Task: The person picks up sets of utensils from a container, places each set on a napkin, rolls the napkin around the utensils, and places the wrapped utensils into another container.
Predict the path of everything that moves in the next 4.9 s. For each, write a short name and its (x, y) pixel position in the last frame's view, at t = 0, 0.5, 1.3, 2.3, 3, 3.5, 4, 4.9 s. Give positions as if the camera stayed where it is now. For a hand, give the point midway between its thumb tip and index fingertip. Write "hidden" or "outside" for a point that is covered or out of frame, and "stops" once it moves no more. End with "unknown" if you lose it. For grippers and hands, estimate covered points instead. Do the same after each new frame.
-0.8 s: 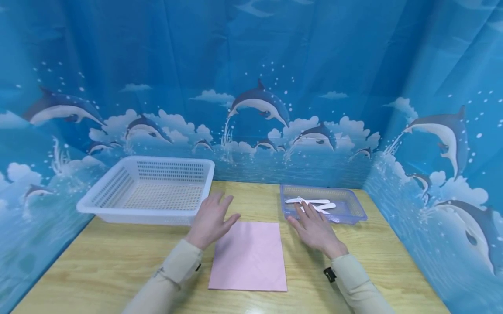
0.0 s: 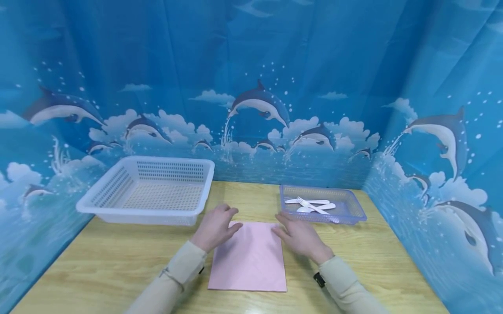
left hand: (240, 219) (238, 233) (234, 264) (229, 262) (228, 252) (228, 249) (230, 249) (244, 228)
right hand: (274, 223) (271, 237) (268, 236) (275, 247) (280, 248) (278, 246) (283, 251) (279, 227)

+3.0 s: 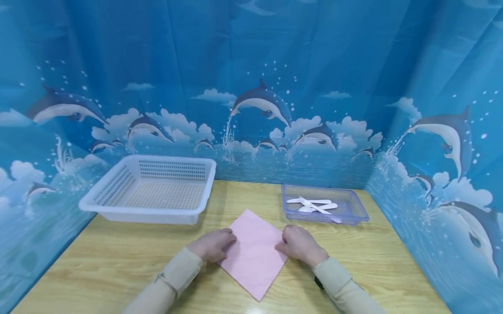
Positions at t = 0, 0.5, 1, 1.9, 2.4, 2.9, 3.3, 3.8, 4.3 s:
left hand: (229, 252) (229, 248) (231, 248) (246, 227) (256, 221) (268, 217) (279, 216) (287, 215) (288, 216)
right hand: (281, 248) (279, 246) (285, 251) (281, 226) (290, 217) (301, 206) (308, 205) (318, 208) (321, 210)

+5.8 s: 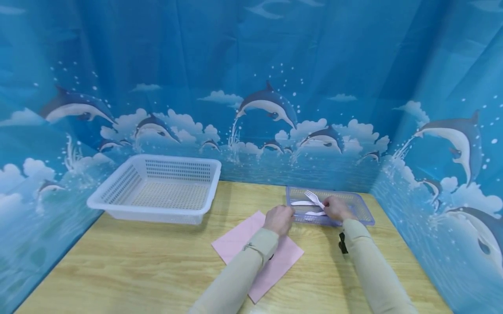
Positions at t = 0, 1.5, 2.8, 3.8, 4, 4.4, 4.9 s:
white plastic fork: (321, 205) (311, 195) (268, 217) (259, 227) stops
left hand: (292, 219) (271, 225) (242, 238) (239, 245) stops
right hand: (324, 209) (306, 194) (264, 214) (256, 224) stops

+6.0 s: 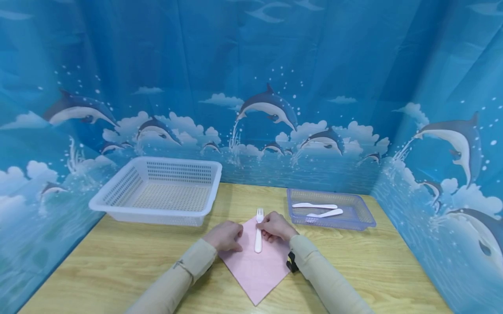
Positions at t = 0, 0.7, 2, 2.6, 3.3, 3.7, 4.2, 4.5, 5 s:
left hand: (240, 246) (240, 246) (257, 233) (274, 220) (285, 216) (291, 215) (294, 218) stops
right hand: (258, 229) (258, 228) (269, 216) (290, 207) (317, 209) (319, 216) stops

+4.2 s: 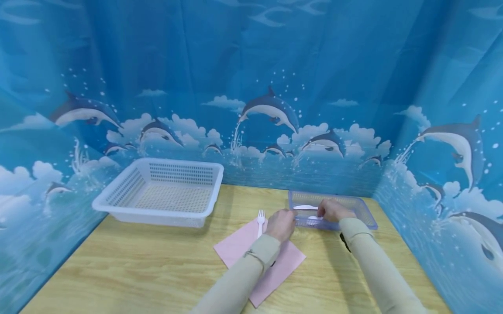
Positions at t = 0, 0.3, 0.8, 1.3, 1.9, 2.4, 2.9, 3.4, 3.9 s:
white plastic spoon: (317, 218) (317, 218) (317, 212) (317, 199) (310, 200) (299, 203) (286, 213) (273, 226) (268, 231)
left hand: (295, 220) (294, 221) (292, 223) (292, 223) (282, 220) (271, 222) (256, 228) (246, 236) (240, 242)
right hand: (323, 219) (322, 219) (320, 216) (314, 199) (306, 198) (294, 200) (280, 210) (268, 217) (266, 221)

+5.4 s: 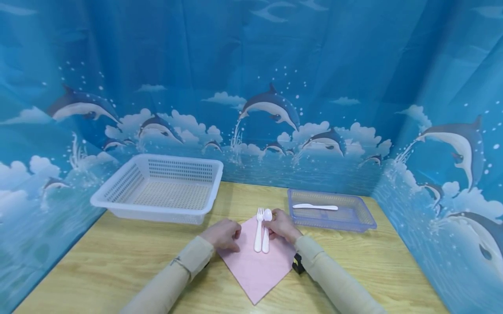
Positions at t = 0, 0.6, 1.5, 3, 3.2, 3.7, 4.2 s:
white plastic spoon: (266, 230) (266, 231) (268, 242) stops
left hand: (236, 247) (236, 247) (244, 240) (278, 221) (282, 219) (291, 216) (294, 220)
right hand: (266, 220) (267, 218) (270, 217) (306, 203) (311, 207) (312, 209) (314, 211)

